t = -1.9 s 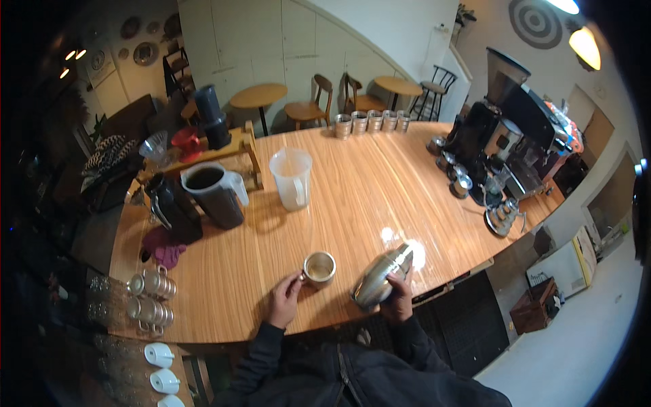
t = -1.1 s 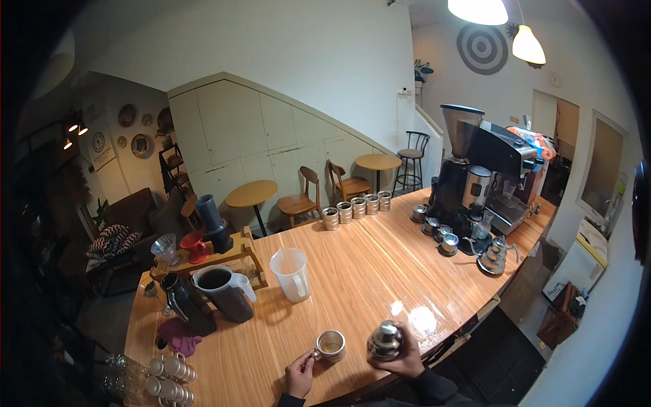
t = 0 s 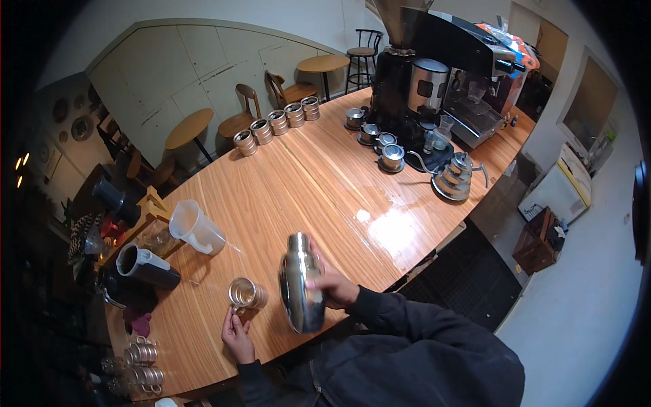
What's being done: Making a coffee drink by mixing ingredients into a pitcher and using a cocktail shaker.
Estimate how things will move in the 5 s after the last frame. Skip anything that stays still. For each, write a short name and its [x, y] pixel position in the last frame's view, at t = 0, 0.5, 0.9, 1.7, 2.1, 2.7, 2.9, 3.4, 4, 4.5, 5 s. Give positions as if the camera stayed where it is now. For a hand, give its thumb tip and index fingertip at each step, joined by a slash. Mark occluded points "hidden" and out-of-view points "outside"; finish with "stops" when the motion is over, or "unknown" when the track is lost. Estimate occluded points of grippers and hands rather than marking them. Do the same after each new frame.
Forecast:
steel cocktail shaker: [301, 286] [280, 283] [266, 300] [280, 312] [300, 301] [312, 278] [317, 301] [308, 276] [312, 273] [307, 317] [287, 282]
small steel shaker cap: [298, 243] [272, 272] [269, 257] [292, 300] [322, 271] [312, 261] [313, 260] [312, 233] [319, 231] [292, 308] [212, 306]
left hand: [233, 316]/[231, 307] [220, 322]/[222, 313] [211, 316]/[216, 308] [210, 311]/[220, 307] [210, 312]/[217, 308] [219, 318]/[225, 313] [220, 321]/[226, 317] [225, 332]/[221, 326] [228, 324]/[231, 327] [305, 310]/[289, 304] [201, 303]/[215, 302]
right hand: [307, 285]/[298, 241] [278, 310]/[275, 252] [267, 297]/[273, 253] [266, 324]/[308, 288] [302, 312]/[310, 272] [302, 303]/[318, 247] [326, 310]/[308, 258] [310, 279]/[312, 228] [314, 274]/[323, 225] [308, 341]/[294, 284] [290, 296]/[278, 261]

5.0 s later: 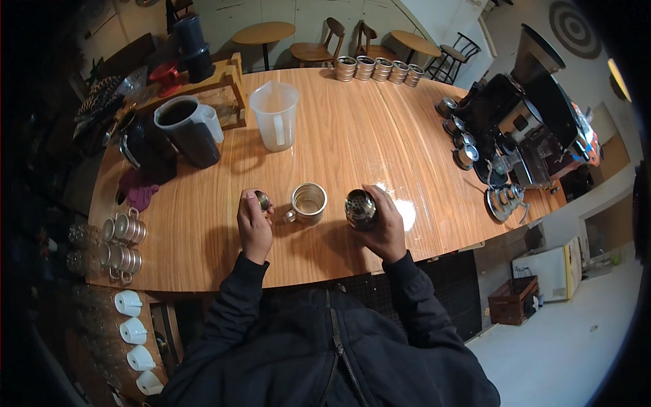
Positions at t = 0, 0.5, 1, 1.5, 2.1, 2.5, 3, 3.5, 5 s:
steel cocktail shaker: [362, 210] [363, 189] [363, 178] [362, 173] [362, 169] [361, 165] [363, 160] [361, 158] [351, 148]
small steel shaker cap: [261, 200] [249, 232] [253, 240] [255, 243] stops
left hand: [251, 191]/[266, 198] [242, 223]/[252, 227] [247, 228]/[256, 234] [259, 234]/[264, 239] stops
right hand: [354, 225]/[368, 186] [356, 193]/[334, 169] [347, 193]/[323, 168] [346, 191]/[320, 167] [344, 190]/[316, 167] [343, 188]/[315, 167] [346, 182]/[315, 164] [348, 179]/[313, 162] [335, 177]/[297, 175]

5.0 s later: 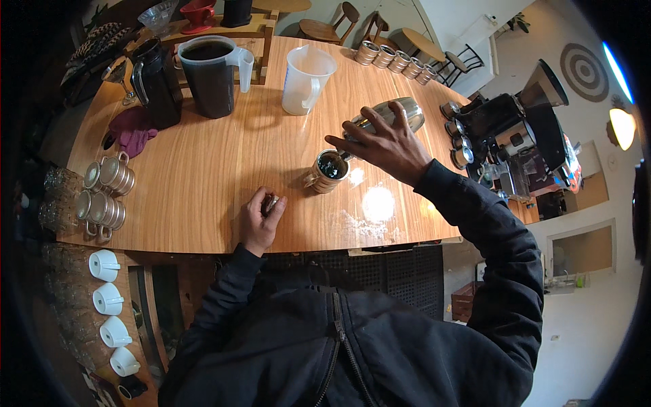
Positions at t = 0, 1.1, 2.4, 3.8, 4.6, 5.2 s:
steel cocktail shaker: [384, 124] [383, 124] [257, 160] [259, 155] stops
small steel shaker cap: [270, 203] [270, 203] [253, 147] [246, 152] [242, 160] [244, 160]
ribbed steel mug: [330, 171] [330, 171] [330, 171] [368, 90] [341, 54] [344, 47]
left hand: [283, 197]/[274, 202] [284, 197]/[275, 203] [260, 151]/[258, 133] [254, 156]/[246, 138] [252, 165]/[237, 146] [257, 164]/[237, 149]
right hand: [360, 148]/[329, 138] [360, 148]/[329, 137] [280, 209]/[308, 162] [356, 92]/[375, 86] [331, 60]/[349, 54] [334, 53]/[352, 51]

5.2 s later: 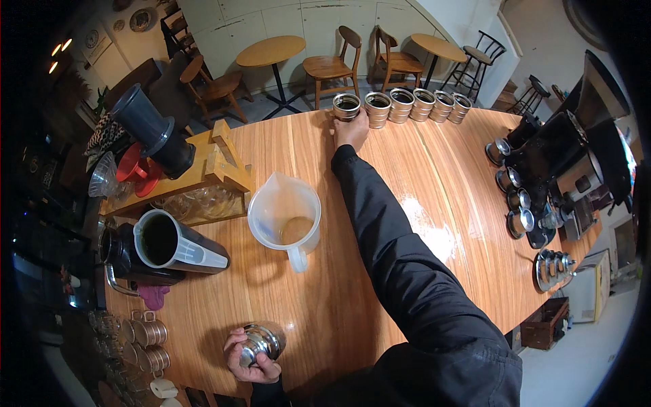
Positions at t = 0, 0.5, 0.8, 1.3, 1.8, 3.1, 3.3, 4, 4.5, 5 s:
steel cocktail shaker: [260, 343] [257, 341] [255, 340] [257, 340] [256, 339] [267, 330] [270, 330] [273, 335] [273, 337] [286, 353]
small steel shaker cap: [247, 355] [242, 354] [240, 352] [241, 353] [240, 352] [254, 343] [256, 343] [260, 348] [259, 351] [267, 362]
left hand: [262, 355]/[237, 343] [259, 353]/[233, 341] [258, 351]/[233, 338] [257, 352]/[231, 340] [257, 352]/[233, 339] [264, 343]/[241, 332] [267, 342]/[245, 331] [273, 347]/[248, 336] [275, 348]/[248, 339] [284, 363]/[275, 350]
right hand: [337, 119]/[359, 108] [345, 128]/[364, 126] [368, 121]/[390, 116] [368, 117]/[382, 115] [347, 123]/[358, 126] [349, 124]/[357, 116] [353, 112]/[356, 103] [339, 119]/[359, 119] [336, 123]/[357, 126] [319, 345]/[324, 306]

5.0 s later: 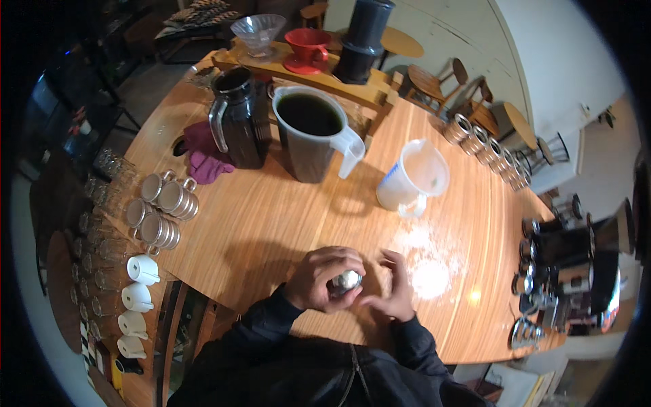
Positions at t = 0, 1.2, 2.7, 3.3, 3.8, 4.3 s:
steel cocktail shaker: [344, 283] [341, 290] [239, 215] stops
small steel shaker cap: [349, 279] [339, 293] [228, 205] stops
large plastic pitcher of dark liquid: [310, 133] [310, 133] [337, 189] [408, 291] [437, 318] [456, 324]
clear plastic measuring jug: [413, 178] [413, 178] [413, 178] [413, 178] [411, 241] [410, 285]
left hand: [358, 287]/[358, 270] [347, 302]/[351, 285] [278, 254]/[273, 243] [389, 199]/[388, 192] [384, 218]/[367, 243] [376, 272]/[363, 283]
right hand: [369, 290]/[388, 258] [316, 306]/[337, 268] [390, 193]/[368, 206] [456, 311]/[431, 316] [464, 337]/[461, 340] [496, 333]/[483, 336]

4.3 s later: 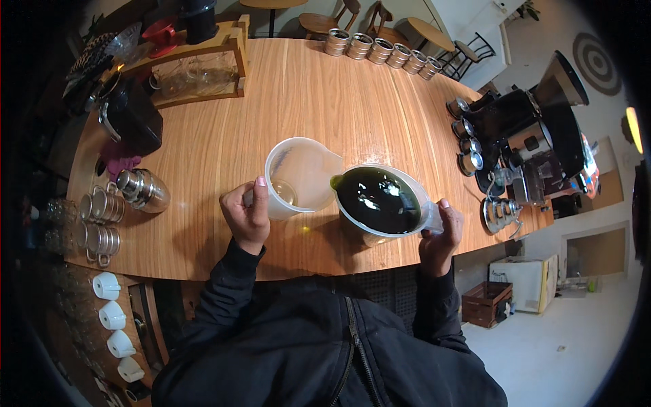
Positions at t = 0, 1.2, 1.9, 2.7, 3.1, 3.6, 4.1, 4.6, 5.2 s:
large plastic pitcher of dark liquid: [378, 205] [371, 182] [386, 178] [384, 192] [382, 192] [378, 192] [399, 187] stops
clear plastic measuring jug: [300, 179] [283, 184] stops
left hand: [257, 178]/[260, 199] [245, 190]/[255, 206] [217, 208]/[229, 204] [207, 217]/[225, 221] [202, 219]/[218, 225] [202, 216]/[216, 224] stops
right hand: [440, 203]/[430, 215] [442, 182]/[444, 153] [466, 167]/[466, 145] [466, 161]/[465, 148] [466, 137]/[467, 144] [467, 128]/[461, 158] [475, 130]/[483, 136] [478, 126]/[488, 134] [477, 115]/[486, 144]

